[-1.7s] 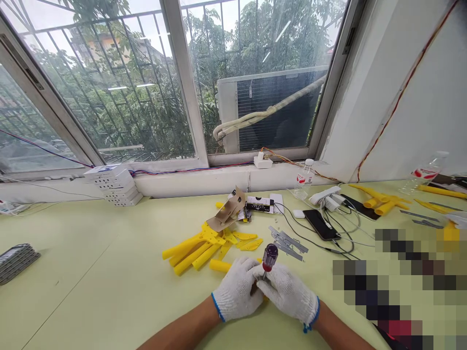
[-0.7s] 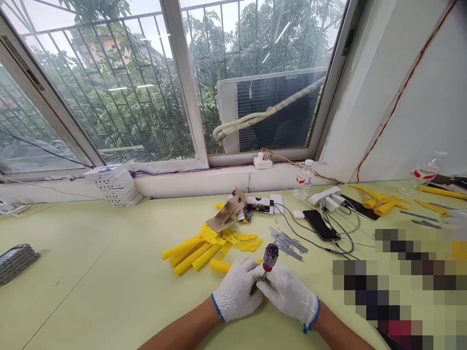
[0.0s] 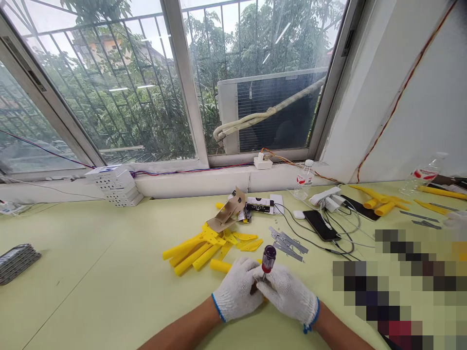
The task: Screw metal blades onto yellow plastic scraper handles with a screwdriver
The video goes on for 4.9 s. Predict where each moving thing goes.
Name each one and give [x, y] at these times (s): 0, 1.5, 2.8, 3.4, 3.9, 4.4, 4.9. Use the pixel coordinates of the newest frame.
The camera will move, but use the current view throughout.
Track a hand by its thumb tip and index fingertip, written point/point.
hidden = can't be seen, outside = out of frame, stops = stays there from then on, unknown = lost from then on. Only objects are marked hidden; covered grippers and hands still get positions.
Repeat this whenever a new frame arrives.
screwdriver with purple and red handle: [266, 267] [268, 267] [268, 265] [268, 265] [268, 266] [274, 264] [287, 253]
left hand: [258, 292]/[267, 281] [260, 290]/[267, 281] [259, 292]/[266, 281] [259, 291]/[267, 281] [260, 292]/[265, 281] [265, 293]/[266, 276] [262, 300]/[261, 270]
right hand: [262, 283]/[255, 278] [261, 281]/[254, 278] [261, 281]/[255, 278] [262, 281]/[255, 277] [261, 282]/[255, 279] [263, 279]/[261, 281] [277, 261]/[272, 267]

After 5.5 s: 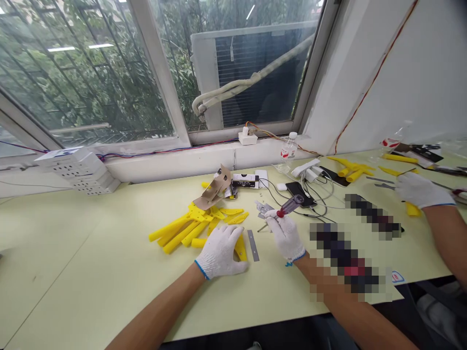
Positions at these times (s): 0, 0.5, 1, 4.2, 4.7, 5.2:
screwdriver with purple and red handle: [281, 213] hidden hidden [289, 228] [301, 219] [312, 212]
yellow plastic scraper handle: [225, 246] [222, 246] [222, 237] [213, 244] [245, 224] [251, 219]
metal scraper blade: [253, 245] [263, 239] [272, 234] stops
yellow plastic clamp strip: [242, 248] [239, 246] [241, 248] [232, 226] stops
left hand: [246, 264]/[247, 231] [242, 261]/[242, 228] [234, 247]/[230, 220] [214, 252]/[220, 240] [249, 229]/[254, 225] [266, 213]/[263, 212]

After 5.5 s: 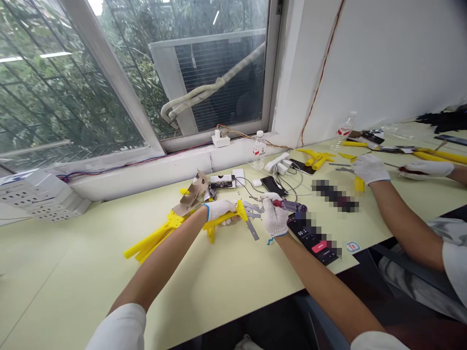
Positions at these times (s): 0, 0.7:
screwdriver with purple and red handle: [277, 203] [264, 217]
yellow plastic scraper handle: [228, 216] [164, 234]
left hand: [243, 209]/[241, 203] [167, 229]/[170, 226]
right hand: [264, 200]/[262, 199] [251, 213]/[248, 212]

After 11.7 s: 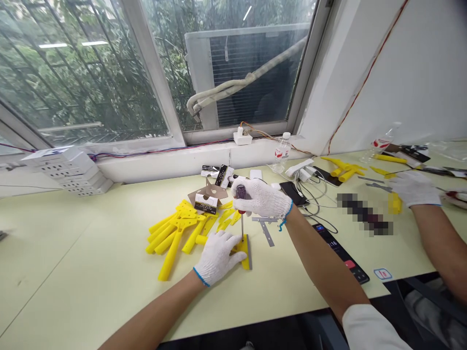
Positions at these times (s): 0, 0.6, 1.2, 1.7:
screwdriver with purple and red handle: [242, 210] [242, 212] [246, 214] [250, 216]

